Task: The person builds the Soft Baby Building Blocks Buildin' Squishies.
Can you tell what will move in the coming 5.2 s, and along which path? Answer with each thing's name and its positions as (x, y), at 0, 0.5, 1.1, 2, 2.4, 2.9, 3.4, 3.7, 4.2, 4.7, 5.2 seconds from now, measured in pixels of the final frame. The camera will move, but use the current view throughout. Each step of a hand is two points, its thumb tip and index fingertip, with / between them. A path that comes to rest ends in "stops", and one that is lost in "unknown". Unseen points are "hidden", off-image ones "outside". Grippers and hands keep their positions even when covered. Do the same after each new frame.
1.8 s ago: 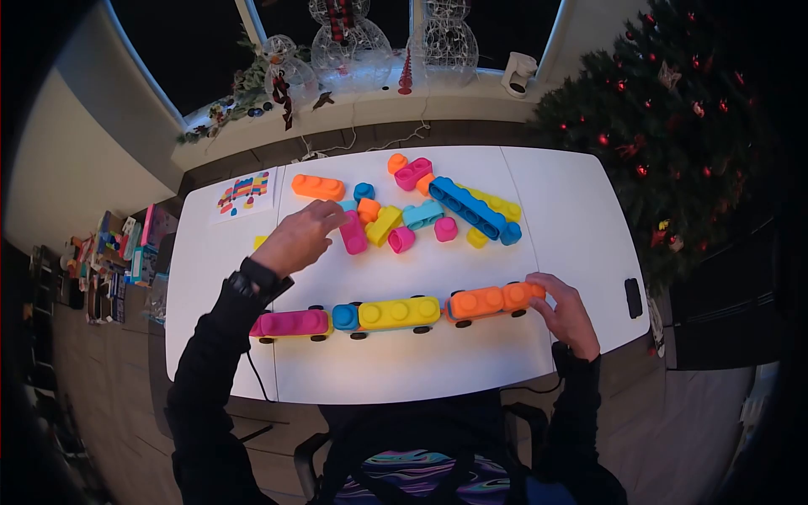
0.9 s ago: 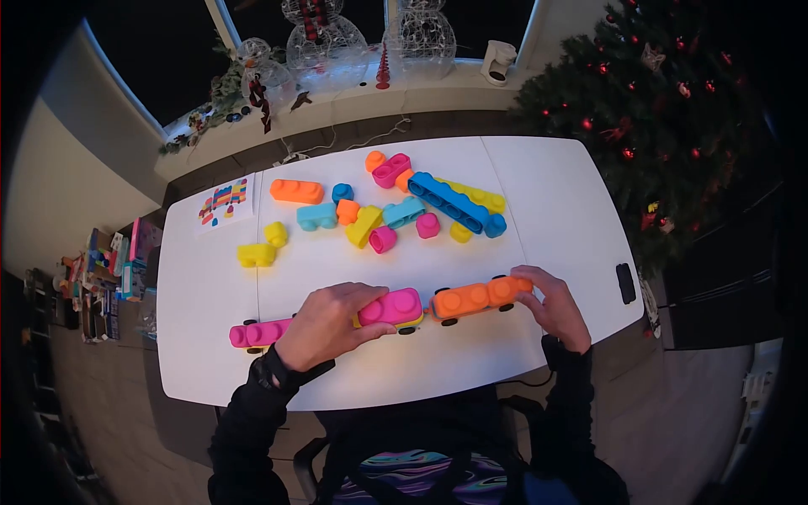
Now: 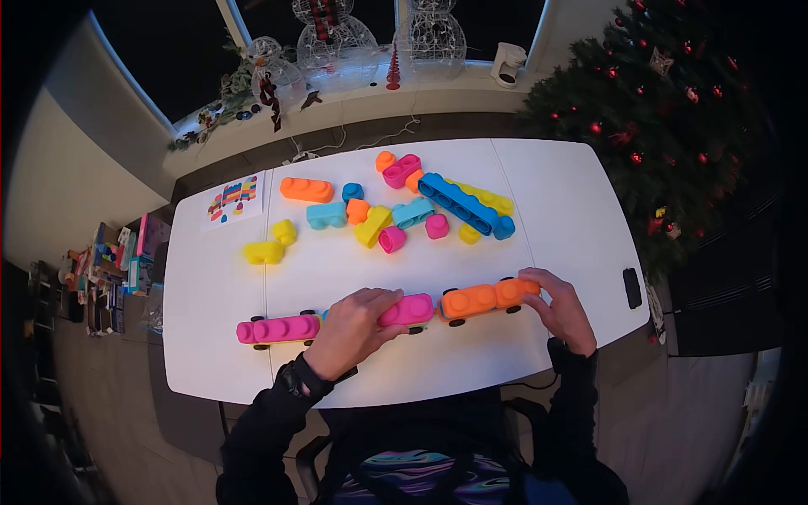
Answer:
yellow two-stud block: (263, 252) (263, 252) (266, 253) (358, 249) (487, 295) (485, 296) (474, 299) stops
light blue two-stud block: (327, 216) (327, 216) (327, 216) (327, 216) (327, 216) (327, 216) (327, 216) (327, 216) (314, 228) (278, 321) (288, 326)
left hand: (404, 329)/(400, 290) (405, 327)/(401, 291) (259, 262)/(264, 238) (361, 273)/(350, 225) (478, 313)/(480, 278) (480, 317)/(478, 280) (377, 240)/(380, 215) (321, 238)/(329, 199) (302, 243)/(307, 214) (266, 331)/(275, 306) (278, 333)/(286, 309)

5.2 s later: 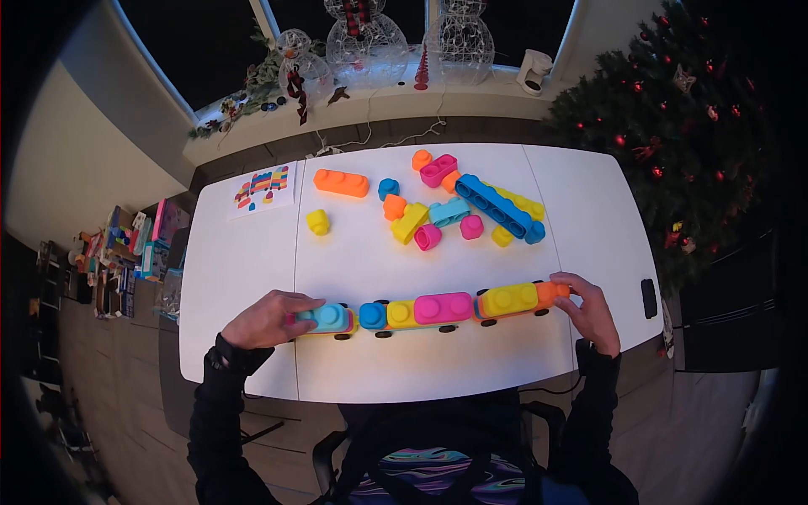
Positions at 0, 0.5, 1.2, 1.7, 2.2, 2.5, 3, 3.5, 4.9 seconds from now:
yellow one-stud block: (318, 222) (318, 222) (314, 228) (284, 315) (289, 322) (289, 322) (289, 321) (285, 320) (292, 321)
left hand: (311, 325)/(320, 301) (314, 327)/(323, 304) (305, 235)/(321, 215) (282, 322)/(284, 301) (286, 335)/(294, 309) (286, 336)/(296, 308) (288, 336)/(297, 309) (285, 334)/(294, 308) (455, 320)/(456, 287)

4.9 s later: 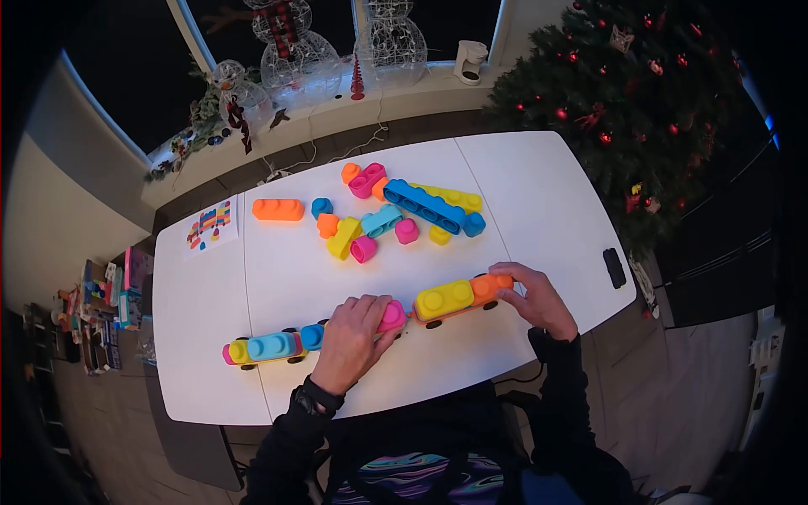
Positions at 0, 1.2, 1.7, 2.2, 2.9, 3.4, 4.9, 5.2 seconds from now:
yellow one-stud block: (439, 235) (439, 235) (439, 235) (439, 235) (447, 231) (469, 252) (477, 291) (477, 291)
blue one-stud block: (473, 225) (473, 225) (473, 225) (473, 225) (473, 225) (473, 225) (489, 222) (510, 278)
left hand: (395, 328)/(388, 296) (391, 329)/(385, 293) (392, 329)/(385, 293) (358, 286)/(346, 267) (453, 239)/(424, 230) (464, 259)/(435, 251) (480, 309)/(469, 279) (479, 308)/(464, 283)
right hand: (497, 290)/(495, 269) (495, 290)/(494, 268) (496, 290)/(493, 269) (496, 290)/(493, 269) (493, 293)/(489, 271) (493, 293)/(489, 272) (489, 230)/(487, 203) (511, 290)/(508, 261)

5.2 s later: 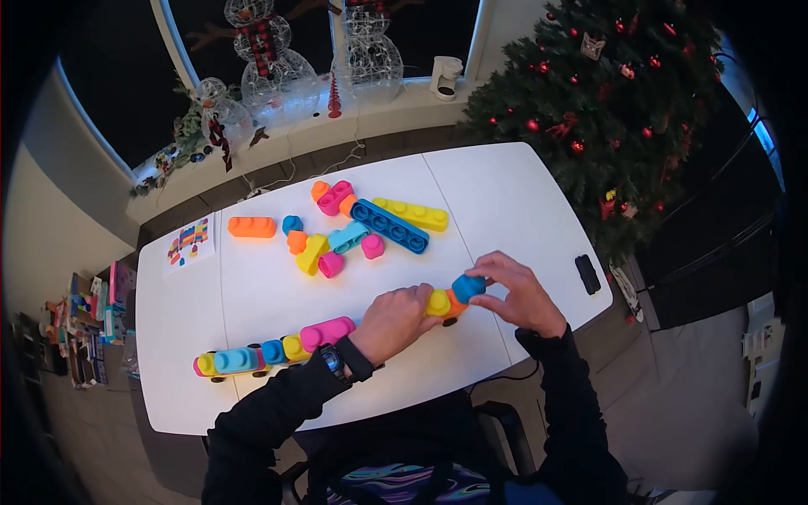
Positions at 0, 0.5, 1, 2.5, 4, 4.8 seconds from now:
pink two-stud block: (335, 197) (335, 197) (335, 197) (327, 207) (282, 336) (297, 345)
long blue four-stud block: (389, 226) (389, 226) (389, 226) (389, 226) (449, 219) (327, 312)
left hand: (440, 319)/(424, 294) (441, 316)/(427, 296) (442, 319)/(429, 292) (320, 214)/(306, 209) (282, 363)/(278, 325) (299, 359)/(293, 330)
right hand: (471, 300)/(466, 271) (458, 311)/(453, 284) (455, 312)/(454, 285) (462, 319)/(455, 282) (513, 203)/(498, 212) (379, 325)/(368, 300)

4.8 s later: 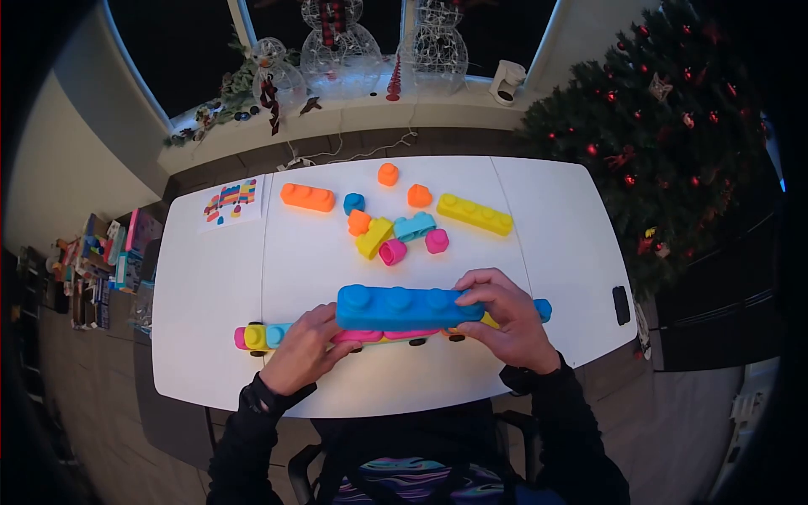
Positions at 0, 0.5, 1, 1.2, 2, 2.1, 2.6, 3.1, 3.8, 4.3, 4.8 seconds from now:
long blue four-stud block: (410, 307) (388, 320) stops
orange one-stud block: (359, 222) (359, 222) (359, 222) (359, 222) (359, 222) (359, 222) (359, 222) (359, 222) (347, 236) (338, 328) (336, 326)
left hand: (354, 348)/(353, 318) (340, 354)/(322, 295) (346, 350)/(341, 309) (346, 348)/(343, 309) (342, 343)/(337, 310) (341, 342)/(337, 310) (333, 344)/(330, 310) (340, 226)/(358, 210) (340, 256)/(354, 215) (315, 339)/(348, 304) (314, 337)/(345, 298)
right hand: (457, 327)/(457, 302) (436, 339)/(432, 319) (433, 341)/(428, 318) (432, 332)/(426, 303) (431, 338)/(417, 305) (430, 338)/(416, 305) (431, 336)/(418, 302) stops

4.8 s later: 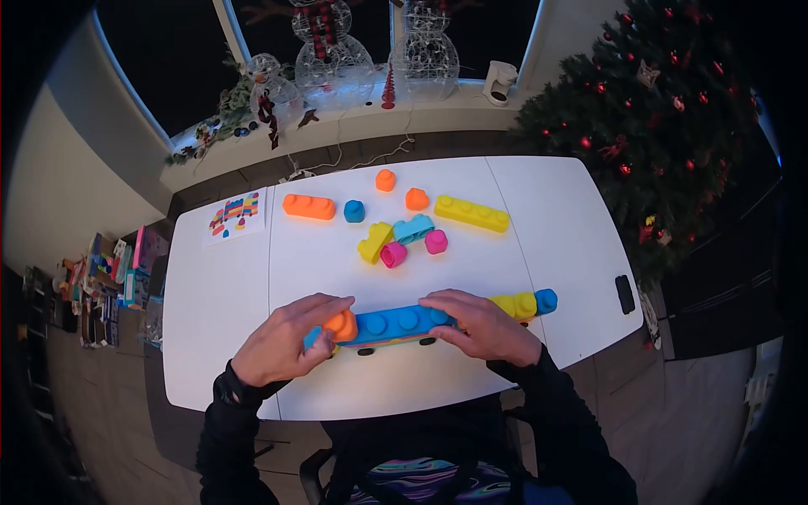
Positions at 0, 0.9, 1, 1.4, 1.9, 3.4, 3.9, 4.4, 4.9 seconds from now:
long yellow four-stud block: (472, 213) (472, 213) (472, 213) (474, 212) (542, 256) (516, 301) (512, 303) stops
left hand: (318, 335)/(347, 297) (354, 352)/(352, 306) (357, 352)/(352, 313) (357, 350)/(349, 315) (446, 360)/(437, 300) (486, 317)/(479, 287) (361, 244)/(353, 204) (374, 187)/(388, 162) (379, 178)/(388, 169)
right hand: (433, 332)/(423, 299) (586, 216)/(585, 187) (568, 208)/(564, 190) (499, 227)/(499, 203) (573, 278)/(572, 249) (549, 314)/(545, 280) stops

